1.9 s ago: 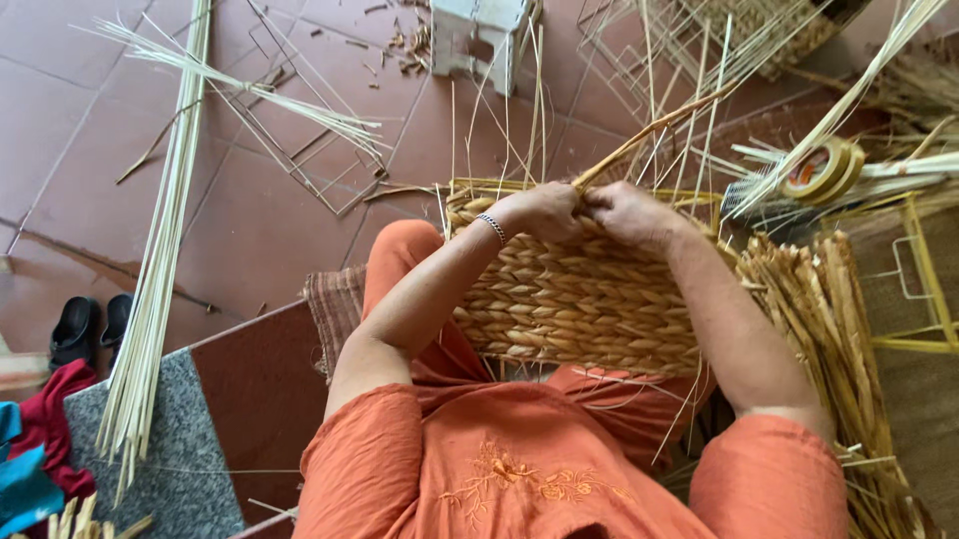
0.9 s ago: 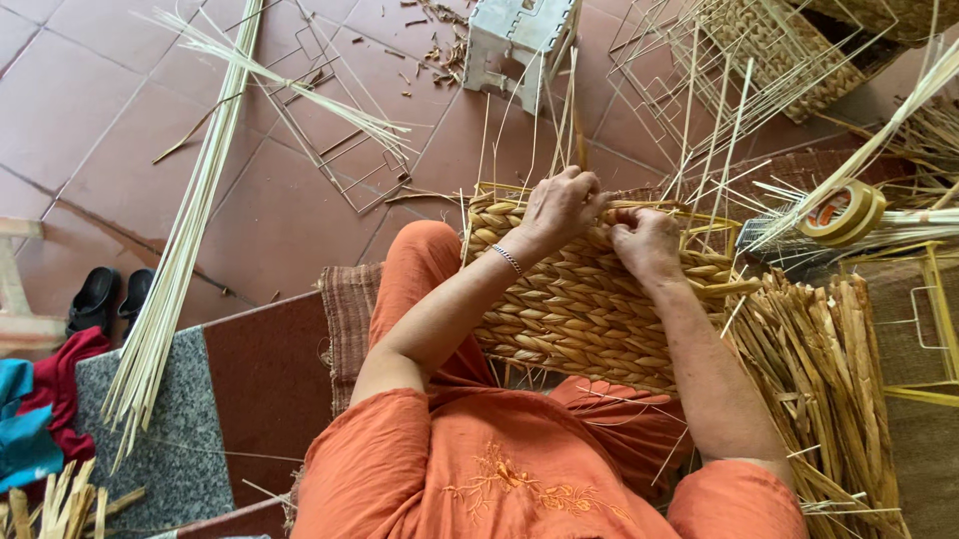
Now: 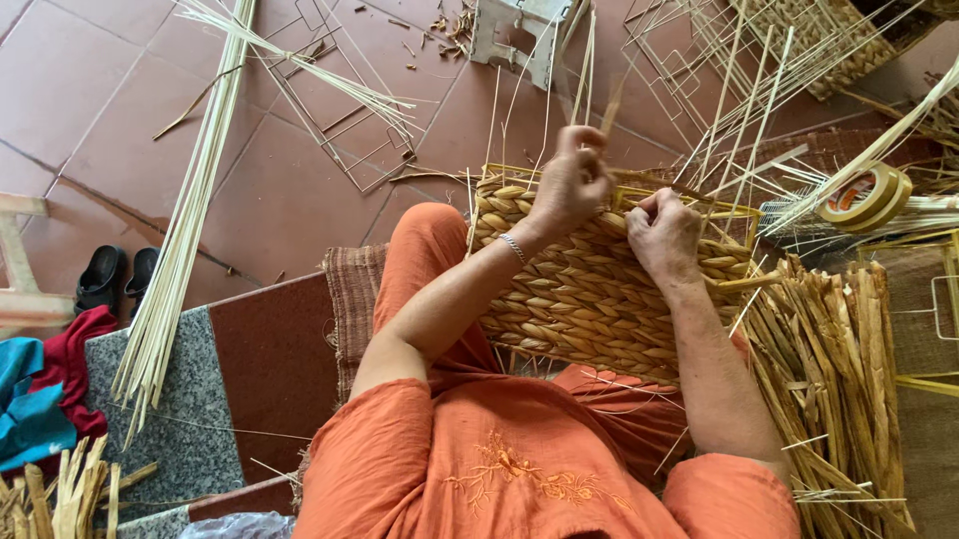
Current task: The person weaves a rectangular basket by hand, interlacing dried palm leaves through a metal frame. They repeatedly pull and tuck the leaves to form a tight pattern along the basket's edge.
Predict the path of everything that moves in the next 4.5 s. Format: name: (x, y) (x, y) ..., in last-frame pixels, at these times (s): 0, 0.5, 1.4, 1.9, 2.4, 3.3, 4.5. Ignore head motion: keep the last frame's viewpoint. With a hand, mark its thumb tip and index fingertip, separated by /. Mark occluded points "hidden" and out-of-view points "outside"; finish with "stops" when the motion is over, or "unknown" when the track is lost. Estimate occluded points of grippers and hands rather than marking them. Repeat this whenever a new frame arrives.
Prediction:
woven rectangular basket with yellow metal frame: (602, 284) (604, 276) (596, 277) (604, 283) (619, 274) (612, 278) (606, 270)
long dried palm leaf strand: (611, 108) (534, 151) (684, 236) (739, 260) (750, 255) (705, 300) (708, 241)
left hand: (599, 169)/(593, 134) (575, 160)/(587, 155) (507, 173)/(507, 154) (504, 175)/(506, 156) (569, 203)/(572, 196) (613, 224)/(616, 217) (635, 211)/(626, 207)
right hand: (643, 209)/(643, 208) (655, 205)/(653, 191) (744, 212)/(725, 227) (800, 244)/(768, 251) (803, 265)/(799, 269) (768, 329)/(779, 328) (632, 233)/(630, 238)

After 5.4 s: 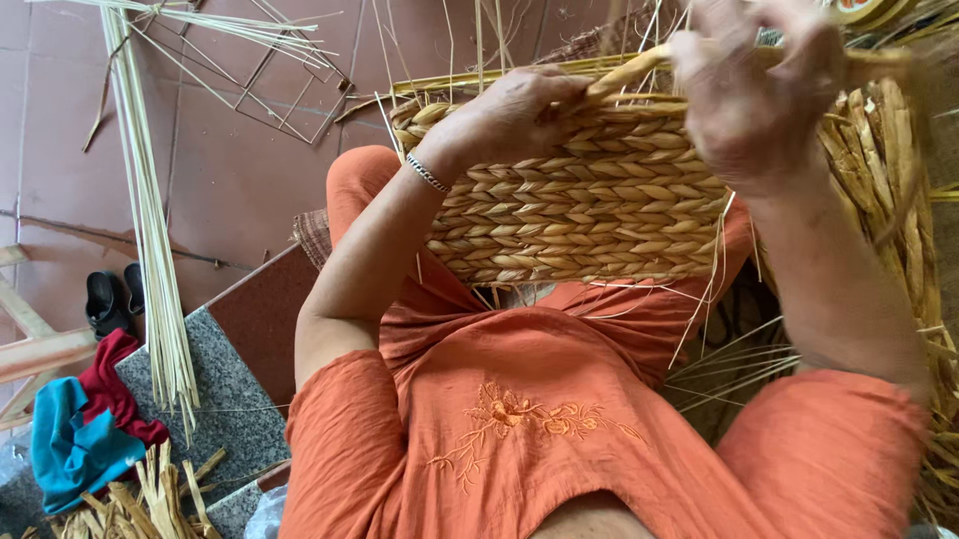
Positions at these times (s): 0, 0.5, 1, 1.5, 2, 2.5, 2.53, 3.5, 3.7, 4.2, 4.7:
woven rectangular basket with yellow metal frame: (572, 183) (563, 177) (570, 180) (573, 180) (562, 178) (556, 180) (555, 180) (546, 158) stops
long dried palm leaf strand: (659, 60) (658, 68) (687, 110) (665, 118) (673, 119) (666, 79) (664, 87) (717, 98) stops
left hand: (587, 118)/(590, 104) (577, 79)/(579, 80) (578, 80)/(574, 73) (596, 81)/(592, 40) (615, 80)/(621, 86) (631, 136)/(602, 119) (635, 131)/(602, 118) (591, 45)/(591, 32) (605, 57)/(600, 42) (590, 69)/(589, 60) (594, 70)/(594, 65)
right hand: (685, 27)/(695, 38) (691, 65)/(707, 64) (622, 109)/(654, 87) (660, 141)/(681, 149) (698, 127)/(708, 143) (684, 72)/(699, 64) (689, 83)/(703, 75) (796, 121)/(812, 126) (808, 147)/(819, 150) (756, 126)/(755, 132) (755, 158)/(754, 165)

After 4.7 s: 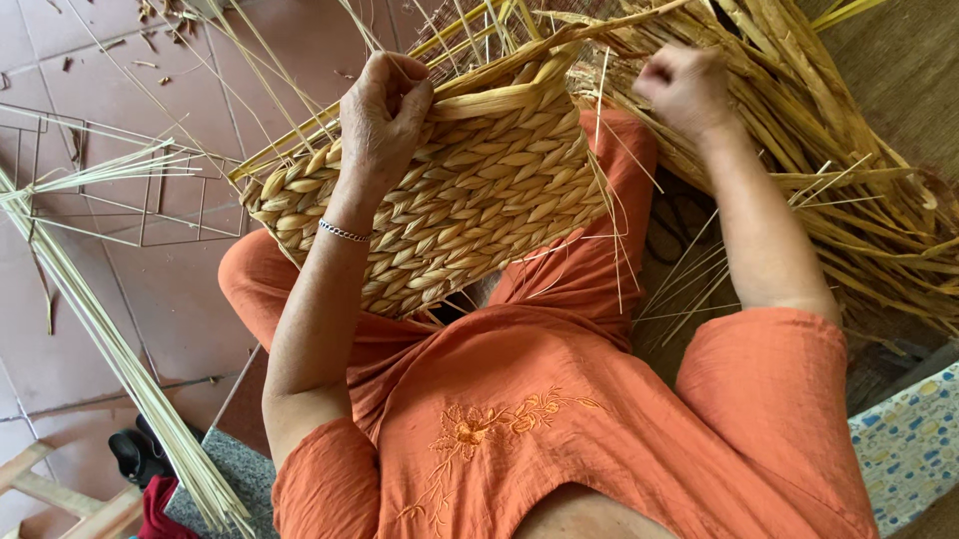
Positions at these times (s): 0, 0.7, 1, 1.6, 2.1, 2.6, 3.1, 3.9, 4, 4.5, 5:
woven rectangular basket with yellow metal frame: (423, 174) (425, 170) (425, 170) (424, 170) (426, 161) (424, 164) (427, 163) (431, 180) (427, 182) (431, 185) (436, 191)
long dried palm leaf strand: (547, 45) (552, 40) (546, 40) (550, 42) (556, 28) (559, 27) (561, 25) (550, 54) (530, 62) (558, 52) (534, 77)
left hand: (424, 82)/(421, 76) (428, 80)/(422, 74) (425, 80)/(420, 75) (423, 86)/(422, 79) (417, 77)/(413, 70) (416, 78)/(412, 72) (417, 82)/(414, 77) (418, 99)/(408, 87) (417, 103)/(406, 96) (427, 138)/(427, 140) (428, 91)/(372, 42)
right hand: (650, 68)/(651, 75) (657, 73)/(659, 78) (641, 79)/(651, 65) (694, 52)/(686, 59) (717, 30)/(735, 16) (733, 16)/(741, 6) (711, 27)/(708, 28) unknown

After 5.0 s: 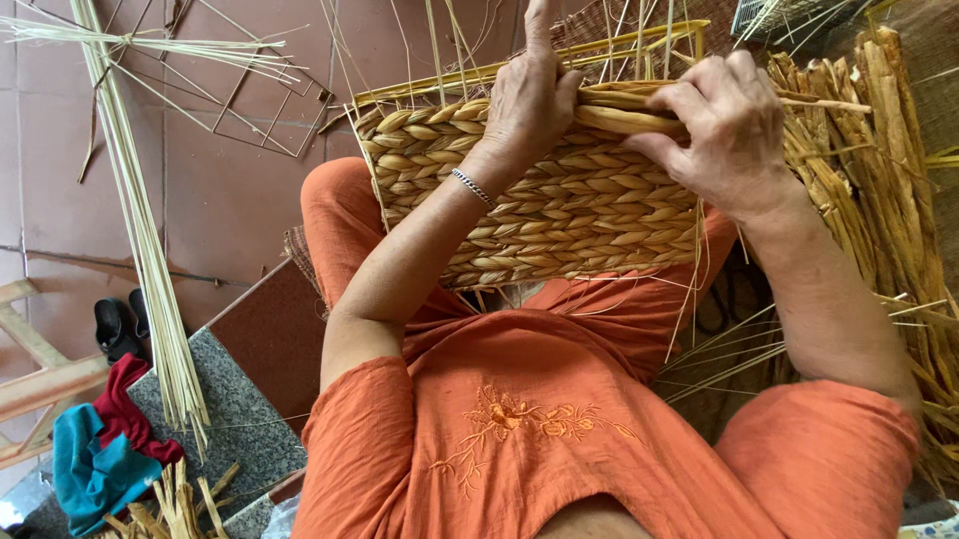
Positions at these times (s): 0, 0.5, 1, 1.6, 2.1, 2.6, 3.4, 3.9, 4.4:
long dried palm leaf strand: (682, 96) (666, 124) (650, 38) (686, 43) (728, 98) (740, 57) (731, 114) (696, 99) (679, 101)
left hand: (566, 72)/(538, 3) (604, 68)/(622, 59) (620, 102)/(632, 76) (598, 65)/(593, 66) (592, 56)/(582, 43) (610, 52)/(617, 56) (659, 94)/(623, 95) (621, 97)/(612, 90) (628, 52)/outside
right hand: (631, 131)/(663, 115) (671, 156)/(691, 127) (692, 44)/(734, 12) (700, 57)/(731, 40) (652, 86)/(689, 77) (674, 105)/(698, 102) (714, 48)/(720, 56) (653, 73)/(677, 62) (700, 81)/(723, 87)

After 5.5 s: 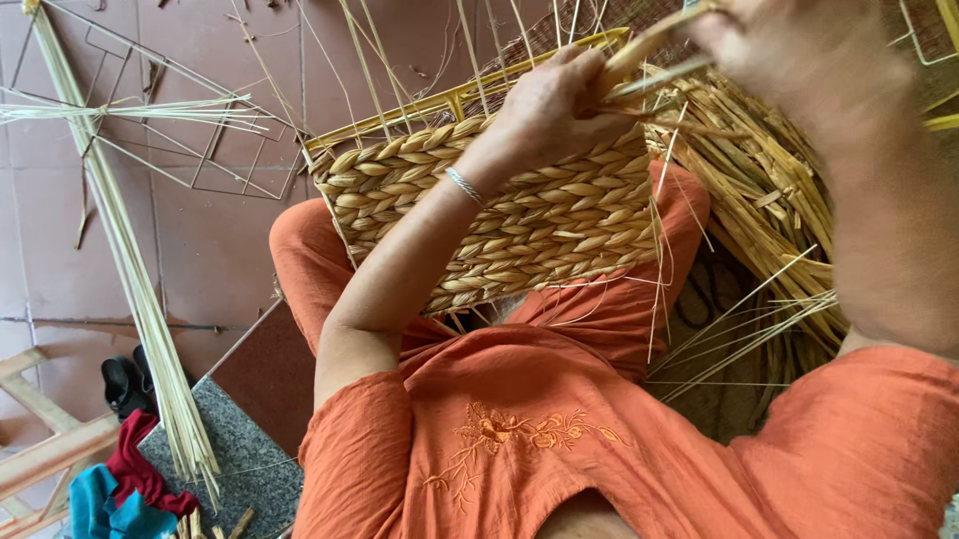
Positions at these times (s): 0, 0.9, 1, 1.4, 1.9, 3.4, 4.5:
long dried palm leaf strand: (652, 39) (677, 82) (694, 78) (693, 61) (648, 62) (664, 111) (671, 103)
left hand: (617, 113)/(585, 98) (590, 60)/(575, 42) (589, 64)/(572, 24) (597, 97)/(617, 40) (613, 65)/(605, 22) (516, 156)/(528, 145) (649, 85)/(648, 58)
right hand: (698, 24)/(715, 19) (657, 81)/(672, 85) (665, 77)/(684, 66) (651, 115)/(654, 94) unknown

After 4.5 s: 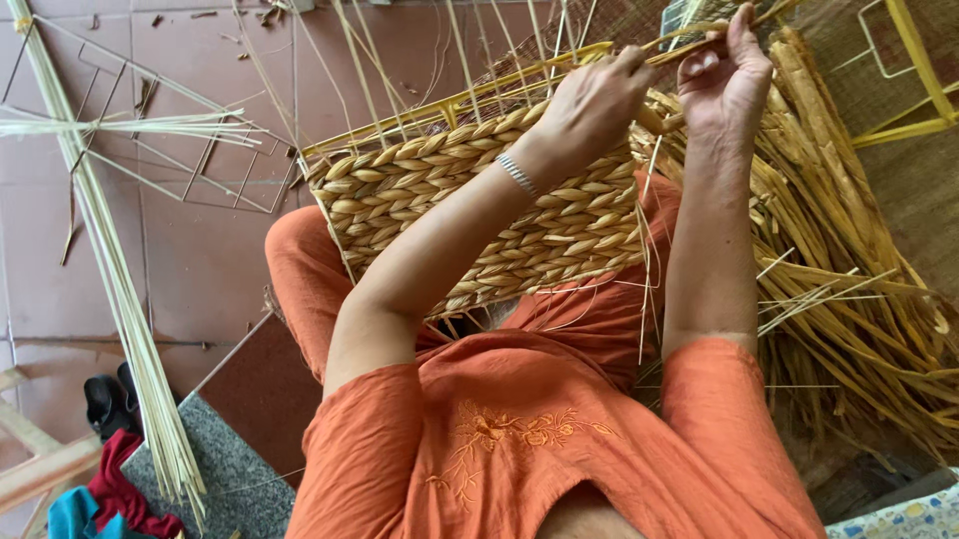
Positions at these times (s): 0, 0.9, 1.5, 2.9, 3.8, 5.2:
woven rectangular basket with yellow metal frame: (479, 192) (480, 193) (474, 188) (480, 197) (484, 183) (504, 172)
long dried palm leaf strand: (656, 117) (651, 94) (644, 31) hidden hidden (338, 157)
left hand: (635, 99)/(634, 73) (618, 53)/(614, 2) (576, 56)/(572, 46) (601, 73)/(611, 24) outside (352, 141)/(349, 130)
right hand: (751, 14)/(734, 23) (650, 103)/(644, 124) (627, 66)/(630, 56) (629, 46)/(601, 48) (625, 35)/(605, 42) (610, 57)/(629, 25)

